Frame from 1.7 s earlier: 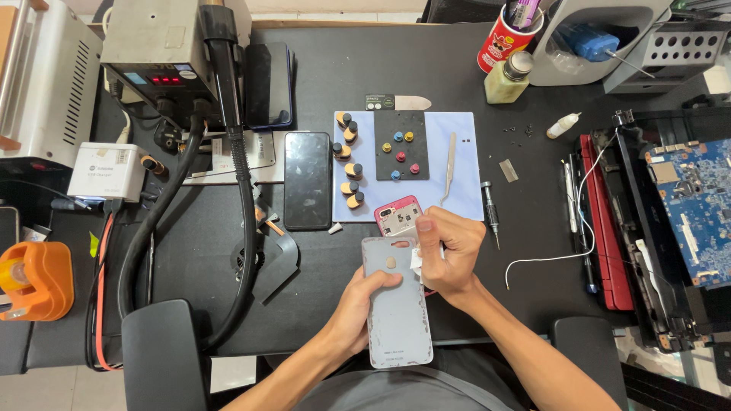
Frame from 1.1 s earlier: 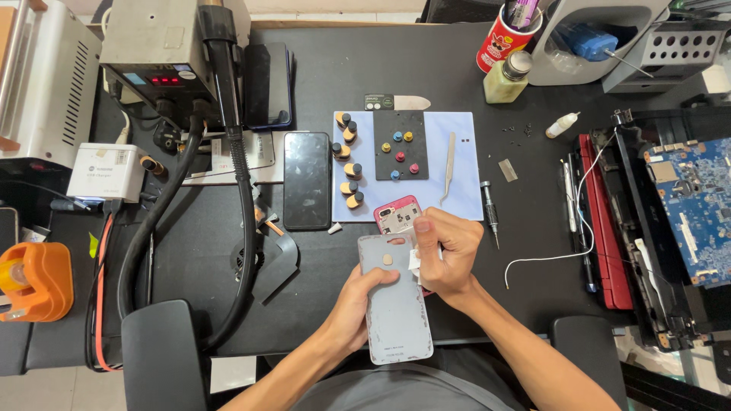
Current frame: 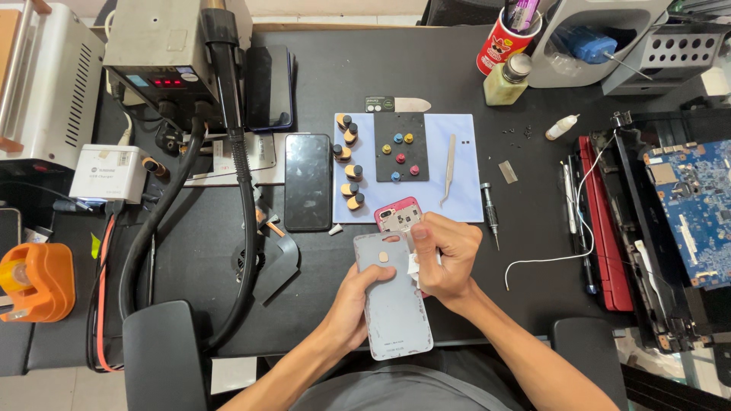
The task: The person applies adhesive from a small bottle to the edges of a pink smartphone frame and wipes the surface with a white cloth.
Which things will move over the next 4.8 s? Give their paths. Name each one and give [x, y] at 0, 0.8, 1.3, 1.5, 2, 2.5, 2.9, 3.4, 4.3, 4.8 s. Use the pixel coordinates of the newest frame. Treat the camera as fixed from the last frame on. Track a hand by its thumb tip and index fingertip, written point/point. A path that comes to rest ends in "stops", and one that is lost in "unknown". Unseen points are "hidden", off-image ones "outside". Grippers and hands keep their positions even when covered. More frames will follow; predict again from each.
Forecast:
grey phone back cover: [393, 296] [391, 292] [389, 289] [388, 288] [387, 286] [386, 284] [384, 283] [382, 281] [377, 276] [376, 275]
left hand: [388, 269]/[400, 239] [386, 265]/[396, 241] [383, 263]/[394, 239] [382, 263]/[391, 238] [380, 262]/[389, 235] [379, 259]/[389, 234] [377, 259]/[386, 237] [374, 257]/[381, 229] [370, 252]/[378, 228] [368, 250]/[374, 225]

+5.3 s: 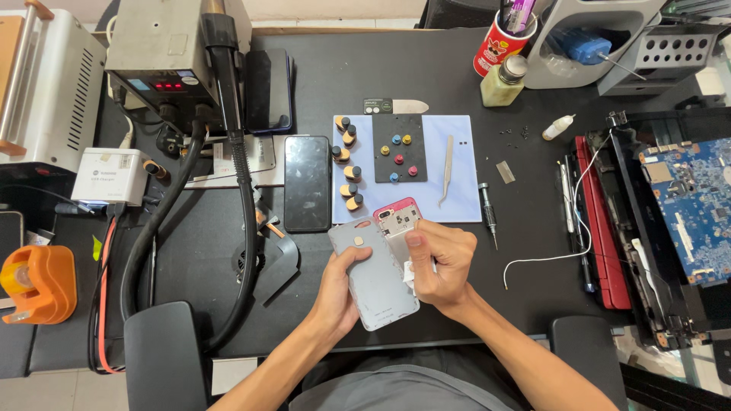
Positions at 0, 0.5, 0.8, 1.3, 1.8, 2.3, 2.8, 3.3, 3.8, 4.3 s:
grey phone back cover: [373, 274] [371, 272] [371, 271] [370, 270] [370, 270] [378, 267] [389, 270] [418, 267] [385, 287] [372, 275]
white and purple glue tube: [413, 268] [414, 269] [414, 269] [414, 270] [417, 267] [504, 187] [494, 178] [503, 184] [476, 199] [450, 213]
left hand: [365, 249]/[372, 233] [363, 247]/[370, 224] [361, 248]/[367, 222] [360, 248]/[364, 222] [361, 248]/[363, 220] [367, 248]/[374, 230] [395, 273]/[391, 247] [398, 291]/[410, 247] [380, 254]/[378, 235] [367, 251]/[354, 234]
right hand: [409, 229]/[417, 252] [409, 230]/[417, 257] [408, 231]/[416, 258] [410, 231]/[416, 254] [426, 223]/[428, 252] [540, 147]/[506, 169] [511, 155]/[500, 157] [524, 170]/[512, 169] [500, 187]/[468, 185] [458, 217]/[443, 199]

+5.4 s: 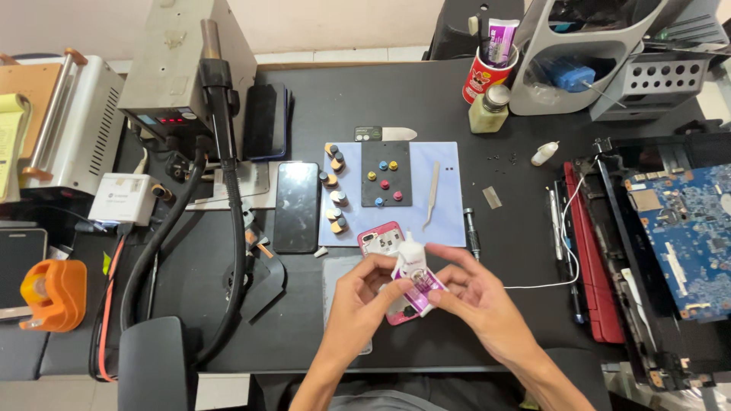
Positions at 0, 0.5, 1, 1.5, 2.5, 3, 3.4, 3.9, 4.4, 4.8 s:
white and purple glue tube: [416, 276] [416, 278] [432, 261] [426, 259] [444, 281] [408, 265] [429, 263] [419, 259] [425, 274] [431, 273]
left hand: [407, 284]/[406, 270] [410, 275]/[412, 269] [422, 294]/[412, 297] [420, 280]/[417, 296] [432, 289]/[434, 292] [405, 269]/[416, 284] [414, 280]/[433, 279] [411, 273]/[425, 299] [433, 296]/[424, 270] [432, 296]/[430, 289]
right hand: [433, 296]/[427, 258] [423, 307]/[417, 300] [430, 293]/[421, 293] [434, 283]/[437, 258] [444, 291]/[439, 281] [447, 294]/[445, 273] [435, 299]/[429, 290] [435, 307]/[434, 284] [442, 295]/[440, 289] [445, 292]/[464, 270]

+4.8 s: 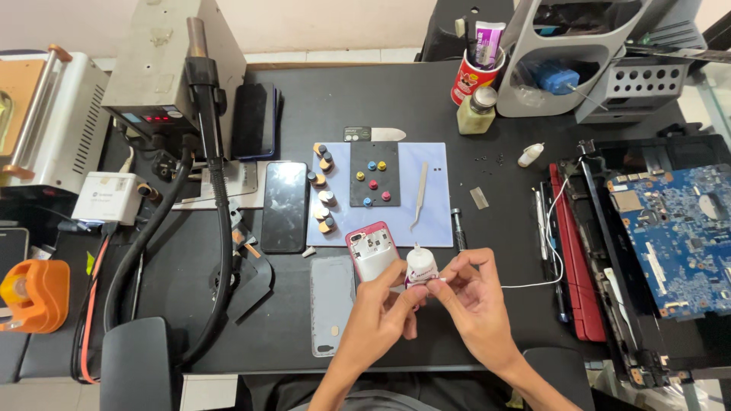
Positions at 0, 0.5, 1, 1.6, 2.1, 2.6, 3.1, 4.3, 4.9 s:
white and purple glue tube: [421, 269] [424, 273] [418, 277] [420, 293] [420, 296] [456, 298] [440, 321] [448, 312] [430, 321]
left hand: [421, 291]/[420, 285] [425, 287]/[428, 262] [413, 289]/[423, 271] [415, 305]/[435, 267] [431, 325]/[426, 273] [427, 306]/[444, 321] [431, 324]/[434, 308] [451, 371]/[449, 331] [430, 354]/[417, 286]
right hand: [435, 288]/[454, 267] [429, 292]/[425, 276] [433, 306]/[423, 284] [429, 320]/[424, 299] [434, 308]/[432, 299] [460, 315]/[471, 297] [435, 341]/[442, 345] [457, 320]/[457, 313] [444, 333]/[439, 323]

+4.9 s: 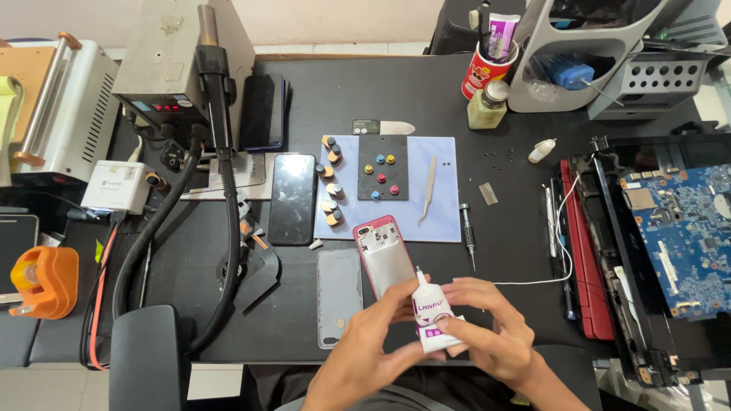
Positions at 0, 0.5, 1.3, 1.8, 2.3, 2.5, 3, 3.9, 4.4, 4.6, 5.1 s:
grey phone back cover: [340, 298] [340, 298] [340, 298] [340, 298] [340, 298] [340, 298] [386, 322] [400, 331] stops
white and purple glue tube: [434, 315] [426, 312] [427, 286] [442, 263] [445, 269] [440, 270] [443, 274] [427, 285] stops
left hand: [433, 348]/[421, 281] [435, 353]/[418, 277] [430, 314]/[409, 260] [417, 303]/[382, 274] [357, 286]/[295, 237] [353, 287]/[300, 239] [399, 301]/[407, 263] [378, 277]/[424, 269] stops
right hand: [448, 328]/[443, 318] [442, 326]/[434, 317] [436, 303]/[425, 267] [447, 275]/[441, 247] [445, 284]/[440, 250] [440, 288]/[436, 254] [443, 293]/[443, 259] [445, 302]/[428, 268] [445, 300]/[430, 270] stops

